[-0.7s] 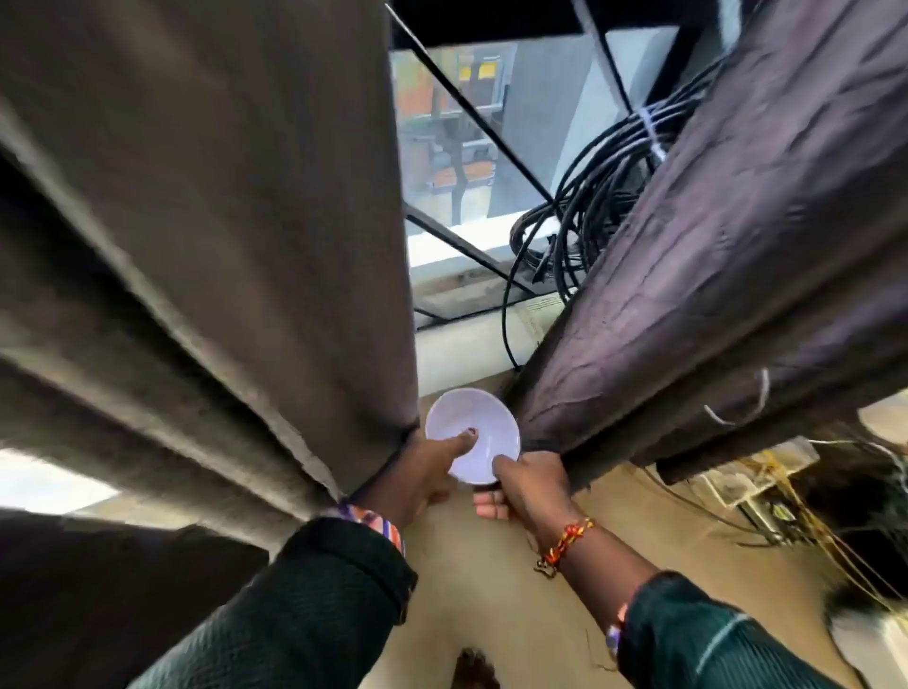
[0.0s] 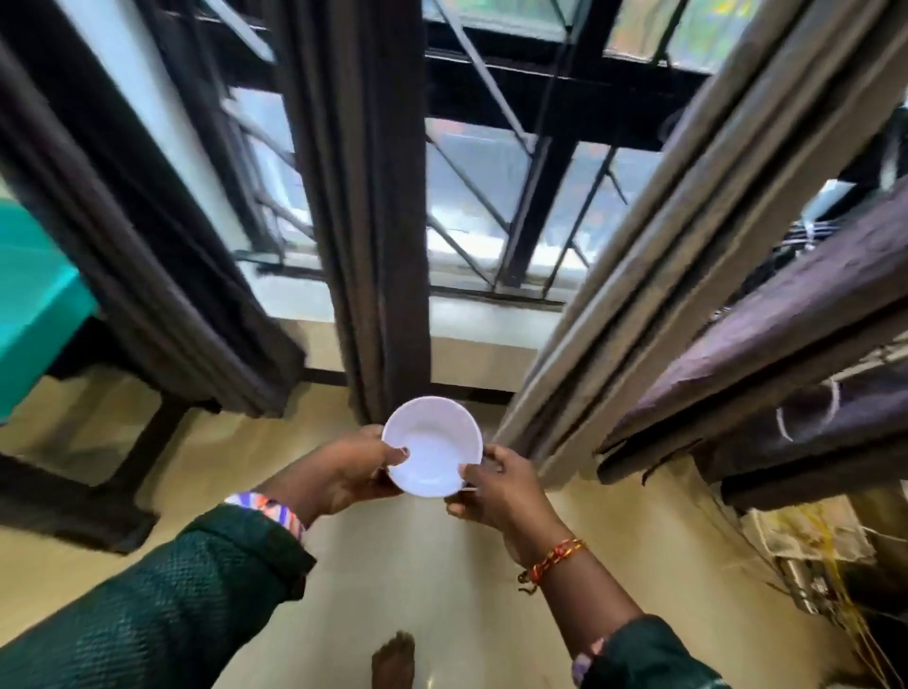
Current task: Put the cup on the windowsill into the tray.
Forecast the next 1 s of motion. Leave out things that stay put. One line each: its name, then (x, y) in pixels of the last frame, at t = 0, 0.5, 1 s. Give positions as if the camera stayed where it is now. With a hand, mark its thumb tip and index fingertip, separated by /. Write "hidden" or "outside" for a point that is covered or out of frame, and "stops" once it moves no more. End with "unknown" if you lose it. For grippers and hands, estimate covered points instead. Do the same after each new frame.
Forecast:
white cup with reddish outside: (433, 446) (88, 462) outside
left hand: (409, 456)/(417, 441) outside outside
right hand: (458, 469)/(462, 449) (133, 487)/(141, 476) outside

